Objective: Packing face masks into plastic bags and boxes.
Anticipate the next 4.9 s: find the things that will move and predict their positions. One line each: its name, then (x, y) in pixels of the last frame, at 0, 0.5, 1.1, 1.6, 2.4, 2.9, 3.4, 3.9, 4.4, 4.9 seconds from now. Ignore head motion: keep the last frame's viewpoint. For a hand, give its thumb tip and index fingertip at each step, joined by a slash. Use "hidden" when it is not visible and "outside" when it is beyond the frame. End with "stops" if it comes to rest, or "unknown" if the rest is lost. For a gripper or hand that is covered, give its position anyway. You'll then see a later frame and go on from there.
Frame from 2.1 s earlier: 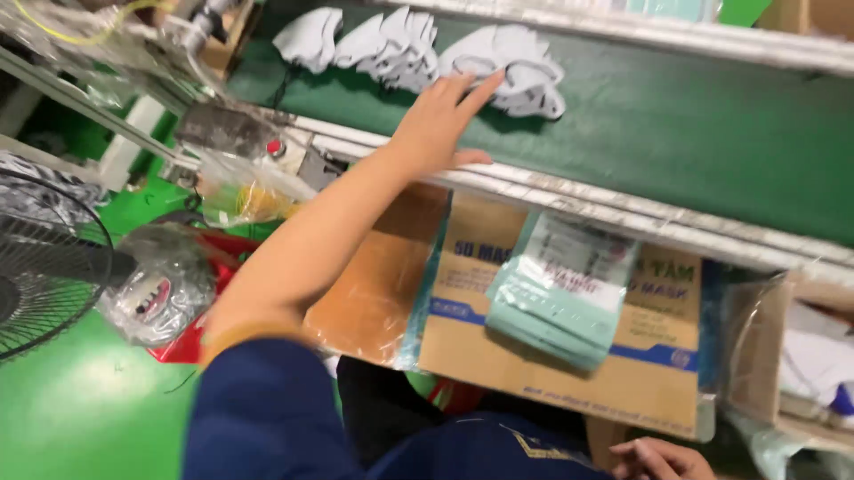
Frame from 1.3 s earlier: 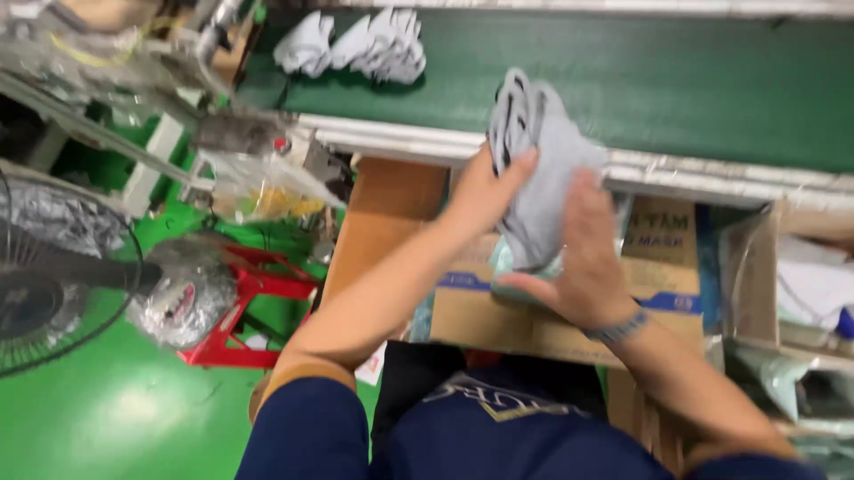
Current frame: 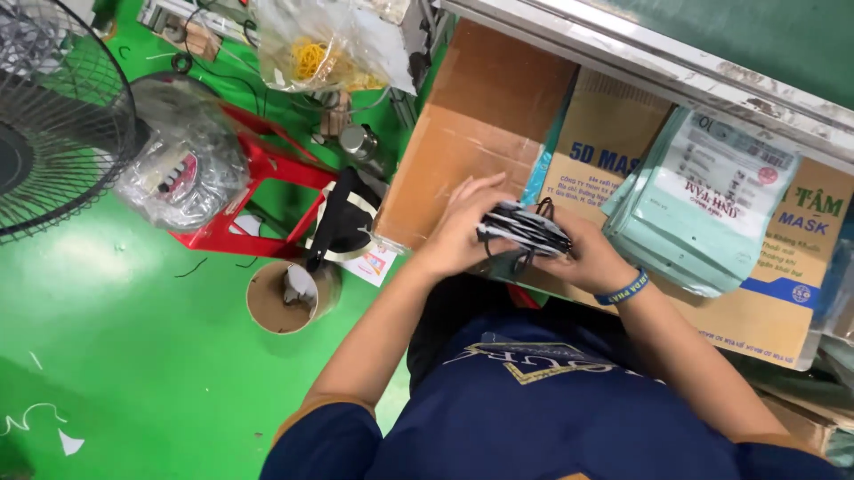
stack of grey face masks: (524, 231) (519, 240) (584, 202) (594, 242) (614, 290) (631, 339) (631, 340) (580, 217) (545, 196) (496, 238)
left hand: (508, 244)/(506, 189) (506, 246)/(512, 206) (541, 260)/(529, 197) (547, 222)/(564, 208) (573, 273)/(578, 243) (519, 217)/(531, 216) (511, 196)/(511, 214) (551, 254)/(543, 182) (524, 233)/(514, 153) (484, 232)/(481, 200)
right hand: (531, 260)/(527, 210) (540, 254)/(526, 206) (548, 251)/(551, 216) (589, 257)/(594, 213) (642, 310)/(627, 300) (651, 372)/(662, 342) (674, 369)/(657, 339) (570, 247)/(598, 173) (549, 220)/(540, 190) (709, 228)/(710, 209)

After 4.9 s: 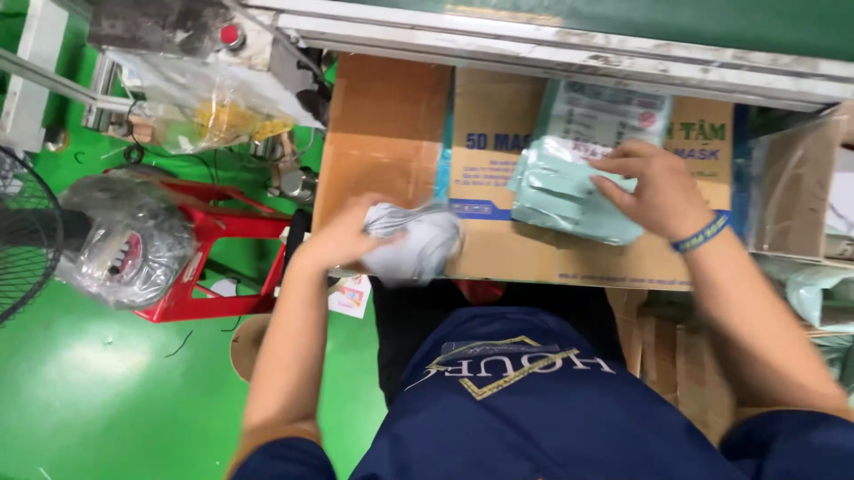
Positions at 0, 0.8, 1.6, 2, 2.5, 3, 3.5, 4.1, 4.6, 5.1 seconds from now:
stack of grey face masks: (411, 241) (556, 199) (567, 323) hidden hidden hidden hidden hidden hidden hidden
mint green plastic mask bag: (594, 153) (576, 150) (525, 355) (536, 352) (565, 338) hidden hidden hidden hidden hidden
stack of grey face masks: hidden outside outside outside outside outside outside outside outside (679, 54)
small bunch of grey face masks: hidden hidden hidden hidden hidden outside outside outside outside (351, 20)
left hand: (403, 239)/(398, 210) (533, 208)/(546, 187) (549, 316)/(556, 301) (515, 296)/(515, 264) (523, 296)/(523, 281) outside outside (427, 60)/outside outside (364, 62)/(361, 25)
right hand: (598, 181)/(594, 164) (611, 157)/(588, 149) (531, 292)/(522, 218) (547, 278)/(539, 272) (589, 287)/(570, 274) unknown

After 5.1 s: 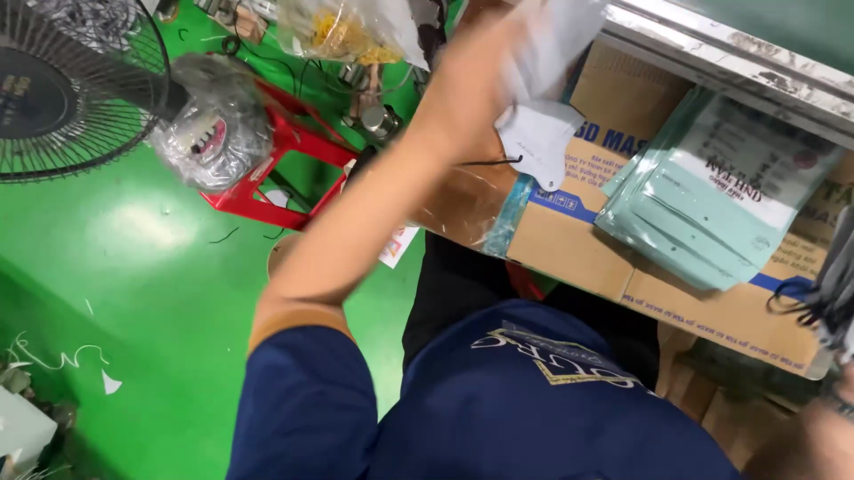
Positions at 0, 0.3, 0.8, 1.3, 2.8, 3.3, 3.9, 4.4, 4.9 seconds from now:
stack of grey face masks: outside (816, 242) (747, 341) (661, 368) outside (611, 272) (549, 234) (520, 210) (525, 199)
single grey face mask: (539, 139) (568, 173) (554, 134) (528, 175) hidden hidden hidden hidden hidden
small bunch of grey face masks: (554, 43) (500, 130) (482, 110) (538, 172) hidden hidden hidden hidden hidden
left hand: (519, 73)/(535, 37) (527, 213)/(565, 153) (512, 146)/(541, 124) (485, 176)/(488, 147) outside (584, 303)/(597, 245) (494, 247)/(505, 245) (493, 229)/(504, 207) (489, 250)/(480, 181)

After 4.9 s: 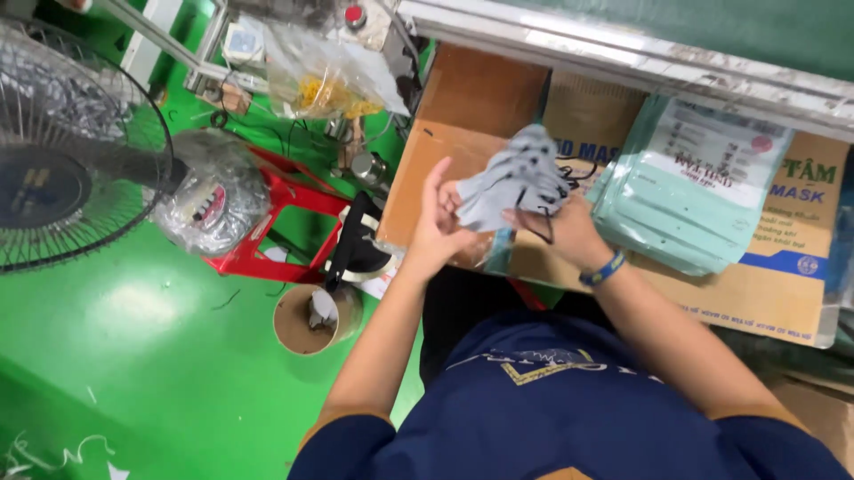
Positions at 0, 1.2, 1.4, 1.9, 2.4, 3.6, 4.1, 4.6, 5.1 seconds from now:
stack of grey face masks: (514, 184) (454, 144) (468, 178) (495, 173) (480, 90) stops
stack of grey face masks: outside outside outside outside outside outside (588, 266) (504, 214) (522, 224)
left hand: (490, 238)/(468, 178) (416, 145)/(426, 138) (430, 183)/(441, 157) (449, 199)/(454, 144) (466, 96)/(450, 82) (683, 82)/outside (559, 293)/(579, 239) (502, 258)/(490, 186) (506, 237)/(505, 208)
right hand: (508, 222)/(511, 199) (489, 291)/(477, 278) (469, 260)/(457, 222) (505, 199)/(506, 182) (567, 161)/(566, 130) (645, 157)/(726, 64) (579, 274)/(573, 239) (516, 257)/(520, 216) (529, 248)/(525, 214)

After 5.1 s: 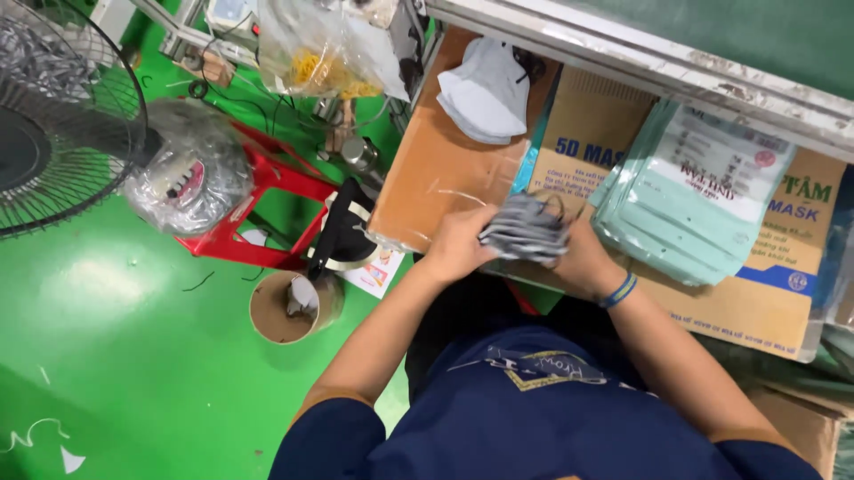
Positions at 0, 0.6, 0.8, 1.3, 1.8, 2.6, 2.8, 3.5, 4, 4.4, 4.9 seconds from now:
stack of grey face masks: (526, 229) (444, 173) (468, 185) (483, 211) (627, 266) (669, 195) (682, 165) hidden hidden hidden hidden
mint green plastic mask bag: (694, 191) (669, 183) (676, 170) (681, 165) (685, 181) (716, 173) (753, 157) (636, 285) (641, 314) outside hidden
left hand: (504, 238)/(505, 208) (433, 204)/(444, 195) (436, 190)/(443, 169) (455, 207)/(484, 171) (603, 250)/(608, 237) (633, 176)/(651, 158) (654, 180)/(660, 160) (611, 292)/(600, 271) (625, 291)/(615, 276) outside outside
right hand: (527, 251)/(525, 216) (682, 207)/(681, 189) (685, 203)/(687, 191) (681, 186)/(688, 176) (692, 181)/(696, 182) (722, 172)/(709, 153) (659, 194)/(689, 143) (658, 291)/(656, 268) (698, 299)/(679, 279) outside (777, 100)/(805, 55)

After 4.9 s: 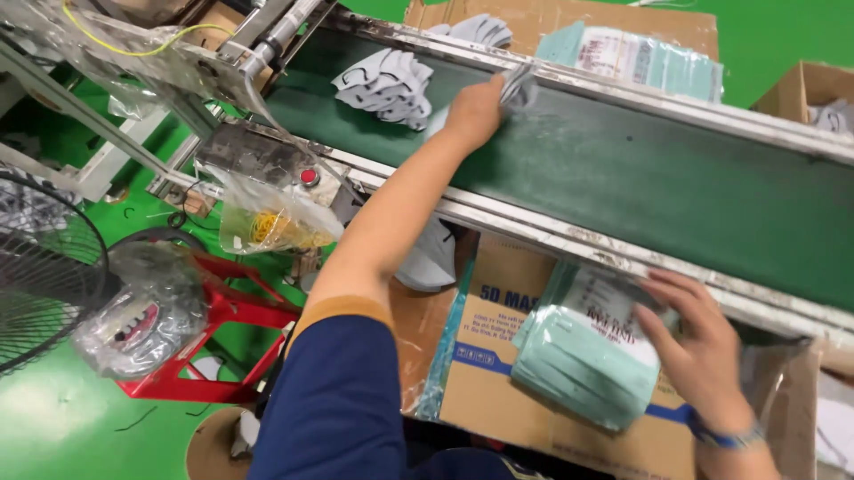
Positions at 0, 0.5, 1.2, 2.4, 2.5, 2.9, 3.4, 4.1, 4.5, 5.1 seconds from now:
stack of grey face masks: (504, 93) (466, 403) (409, 457) (381, 406) (383, 407) outside outside (553, 462) (564, 452) hidden
mint green plastic mask bag: (594, 344) (594, 344) (594, 344) (575, 323) (582, 331) (591, 337) (595, 350) (679, 395) (568, 382) outside
left hand: (500, 108)/(502, 95) (441, 425)/(412, 322) (423, 438)/(418, 384) (361, 381)/(373, 349) (364, 370)/(380, 327) (528, 452)/(564, 400) (543, 444)/(566, 428) (534, 388)/(541, 369) (513, 400)/(528, 382) outside
right hand: (639, 313)/(652, 278) (486, 393)/(496, 362) (452, 444)/(441, 392) (585, 358)/(589, 344) (588, 360)/(593, 352) (592, 378)/(598, 379) (607, 360)/(617, 350) (600, 406)/(606, 375) (499, 470)/(502, 427) outside

